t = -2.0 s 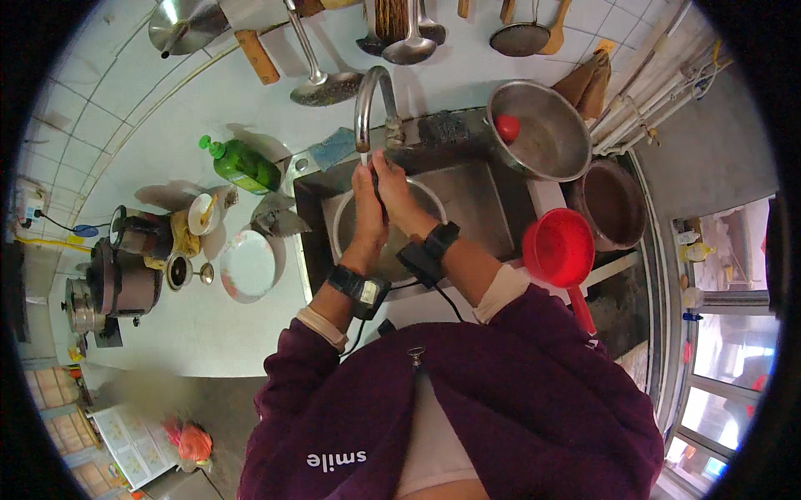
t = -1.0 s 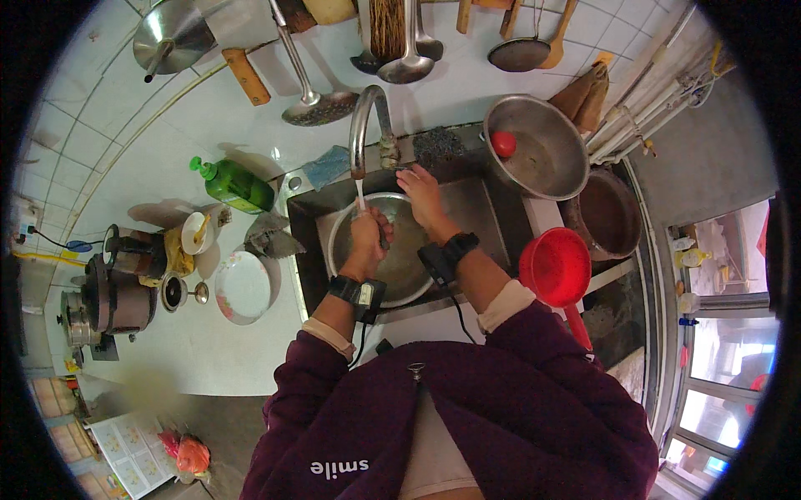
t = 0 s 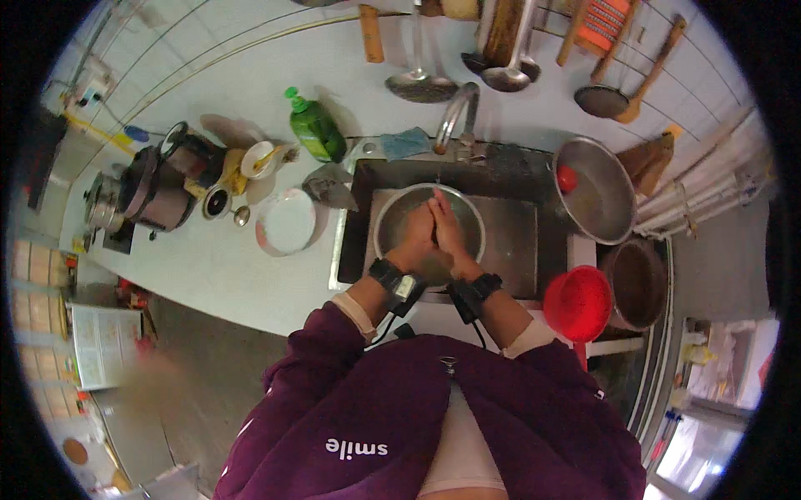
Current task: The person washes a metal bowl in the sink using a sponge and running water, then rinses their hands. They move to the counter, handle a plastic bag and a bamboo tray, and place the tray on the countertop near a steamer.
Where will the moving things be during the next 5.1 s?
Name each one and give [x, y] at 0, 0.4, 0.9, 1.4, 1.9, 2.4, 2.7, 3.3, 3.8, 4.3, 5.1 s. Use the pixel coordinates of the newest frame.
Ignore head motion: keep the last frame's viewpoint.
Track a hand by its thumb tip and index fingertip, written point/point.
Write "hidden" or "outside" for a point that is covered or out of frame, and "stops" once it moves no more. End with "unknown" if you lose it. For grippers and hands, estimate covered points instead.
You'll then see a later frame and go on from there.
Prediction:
small gray scrubbing cloth: [434, 231] [434, 231] [425, 239] [409, 271] [403, 245] [376, 245] [340, 267] [281, 329] [269, 341] [265, 286] [265, 302]
left hand: [424, 201]/[431, 199] [405, 206]/[420, 211] [416, 206]/[428, 207] [441, 253]/[417, 229] [422, 231]/[398, 218] [403, 233]/[375, 233] [356, 246]/[358, 246] [293, 299]/[301, 295] [273, 311]/[285, 305] [267, 268]/[274, 269] [187, 355]/[197, 346]
right hand: [433, 201]/[430, 190] [426, 218]/[421, 218] [427, 211]/[420, 213] [425, 224]/[415, 242] [417, 213]/[405, 220] [392, 226]/[383, 233] [369, 238]/[360, 241] [306, 294]/[308, 284] [290, 308]/[290, 294] [287, 273]/[280, 258] [205, 355]/[197, 344]

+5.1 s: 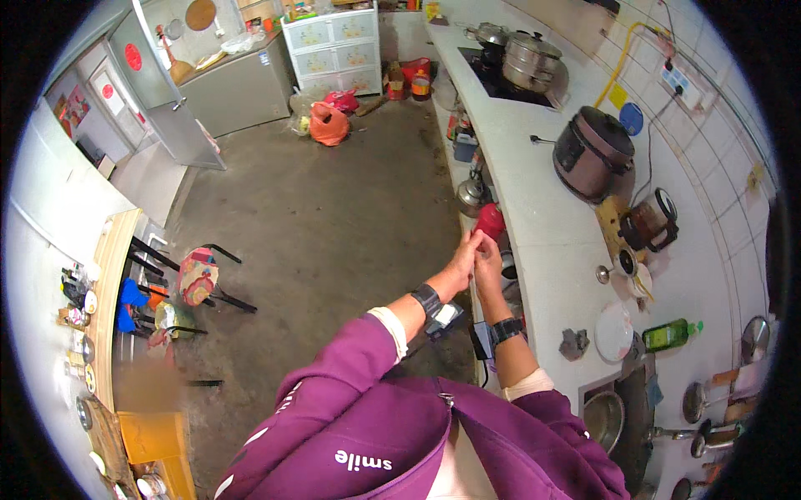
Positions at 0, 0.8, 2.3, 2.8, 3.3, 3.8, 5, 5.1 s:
left hand: [478, 232]/[469, 231] [331, 166]/[340, 173] [242, 112]/[252, 118] [231, 94]/[238, 95] [221, 78]/[226, 79] [227, 66]/[231, 68] [226, 60]/[226, 63] [227, 60]/[225, 64]
right hand: [472, 251]/[479, 235] [337, 178]/[343, 164] [253, 113]/[251, 112] [240, 91]/[237, 93] [227, 78]/[225, 79] [231, 69]/[229, 70] [231, 61]/[235, 61] [235, 59]/[241, 61]

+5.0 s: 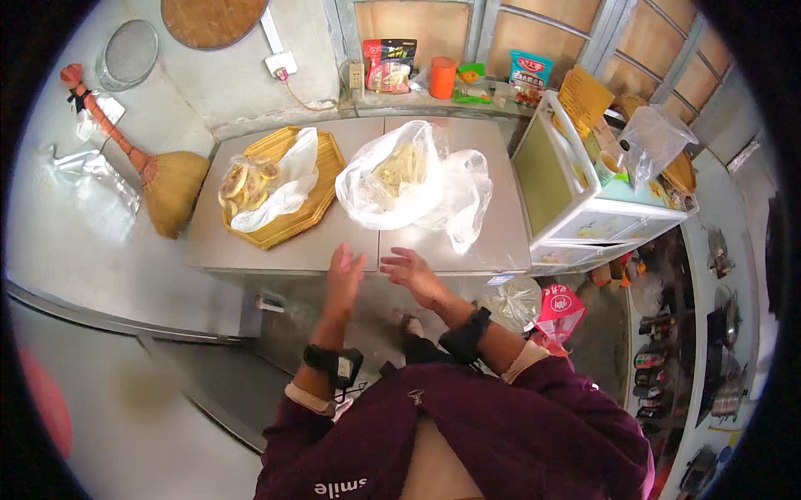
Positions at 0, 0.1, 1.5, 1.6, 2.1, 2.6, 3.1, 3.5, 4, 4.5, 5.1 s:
clear bag of flatbreads: [247, 184] [247, 184] [247, 184] [241, 181] [262, 183] [246, 176] [279, 156] [415, 175] [469, 201] [486, 207] [486, 207]
empty white plastic bag: [288, 181] [288, 181] [288, 181] [288, 181] [288, 181] [288, 181] [288, 181] [288, 181] [288, 181] [288, 181] [326, 166]
left hand: [359, 257]/[346, 245] [360, 251]/[339, 239] [301, 184]/[300, 184] [280, 187]/[271, 183] [253, 160]/[248, 171] [237, 150]/[239, 149] [269, 118]/[272, 113] [440, 130]/[445, 129] [450, 175]/[450, 175] [321, 184]/[315, 174] [318, 206]/[311, 195]
right hand: [387, 273]/[385, 255] [395, 260]/[399, 245] [404, 184]/[383, 200] [390, 183]/[368, 196] [295, 202]/[297, 200] [271, 210]/[292, 185] [292, 203]/[325, 156] [407, 208]/[450, 179] [459, 227]/[494, 210] [407, 199]/[420, 174] [332, 204]/[341, 181]

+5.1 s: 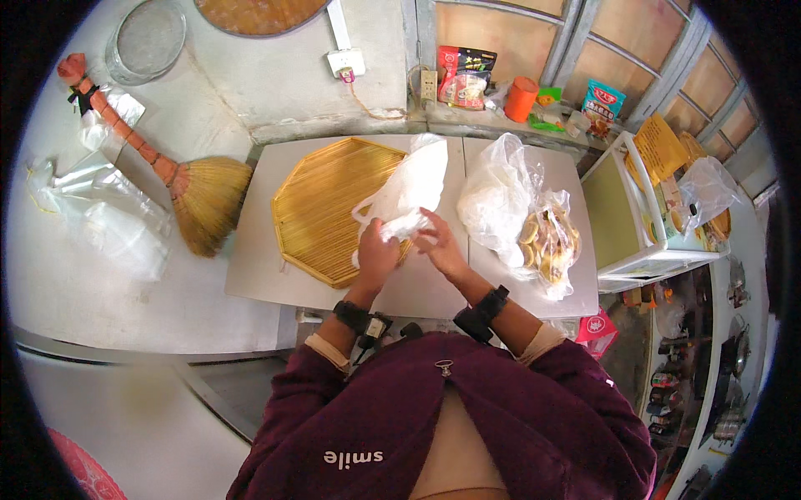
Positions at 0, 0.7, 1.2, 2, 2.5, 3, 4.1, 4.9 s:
octagonal bamboo tray: [343, 212] [343, 212] [352, 211] [373, 192] [500, 146] [574, 185] [576, 422] [635, 482]
empty white plastic bag: [405, 194] [509, 211] [510, 211] [510, 211] [510, 211] [510, 211] [510, 211] hidden
left hand: [394, 237]/[386, 224] [505, 254]/[495, 229] [325, 260]/[304, 251] [338, 257]/[332, 239] [447, 249]/[435, 214] [456, 254]/[467, 226] [579, 357]/[583, 377] [636, 395]/[630, 404]
right hand: [413, 238]/[422, 211] [528, 238]/[542, 219] [433, 245]/[437, 232] [429, 224]/[434, 217] [541, 254]/[551, 228] [547, 323]/[561, 308] outside outside

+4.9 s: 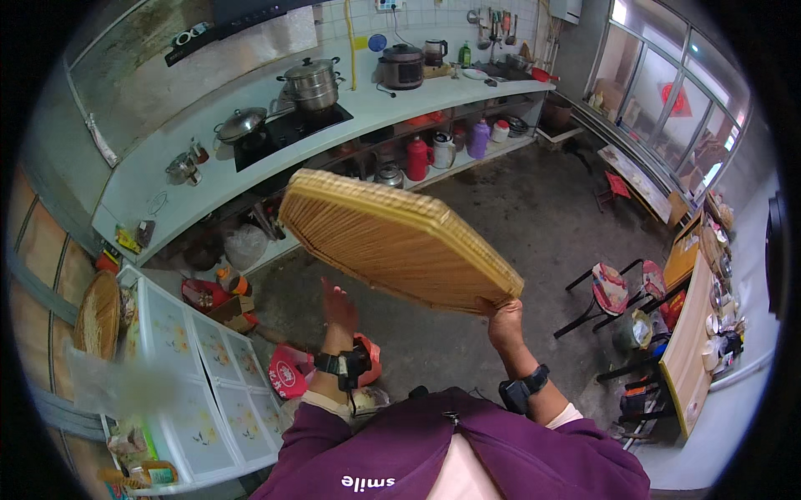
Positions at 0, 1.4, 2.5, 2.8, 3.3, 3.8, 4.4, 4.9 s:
octagonal bamboo tray: [398, 244] [406, 157] [382, 136] [382, 131] [384, 123] [382, 115] stops
left hand: [324, 281]/[337, 276] [364, 179]/[361, 178] [351, 154]/[348, 154] [354, 149]/[351, 150] [363, 141]/[359, 145] [361, 130]/[358, 134] [345, 139]/[343, 141] [333, 146]/[333, 149]
right hand: [480, 297]/[482, 285] [451, 169]/[447, 170] [417, 138]/[415, 142] [419, 134]/[417, 136] [419, 124]/[419, 123] [411, 116]/[413, 115] [381, 122]/[382, 120] [348, 131]/[348, 128]

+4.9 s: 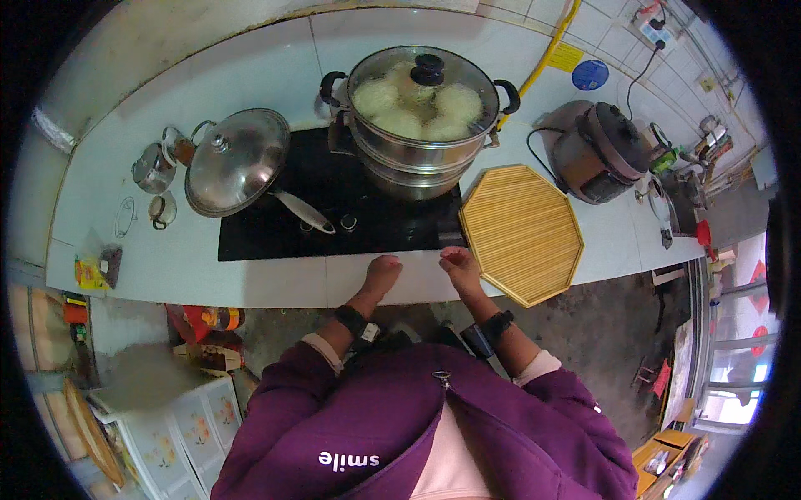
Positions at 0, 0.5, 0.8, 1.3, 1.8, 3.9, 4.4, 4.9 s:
left hand: [400, 267]/[399, 266] [354, 253]/[351, 248] [350, 246]/[341, 238] [341, 235]/[343, 228] [346, 230]/[345, 220] [597, 343]/[594, 345] [628, 328]/[625, 332] [646, 320]/[644, 323]
right hand: [441, 261]/[444, 253] [372, 243]/[371, 226] [356, 233]/[351, 218] [352, 237]/[344, 221] [353, 233]/[348, 226] [585, 345]/[586, 344] [614, 332]/[614, 331] [633, 324]/[635, 324]

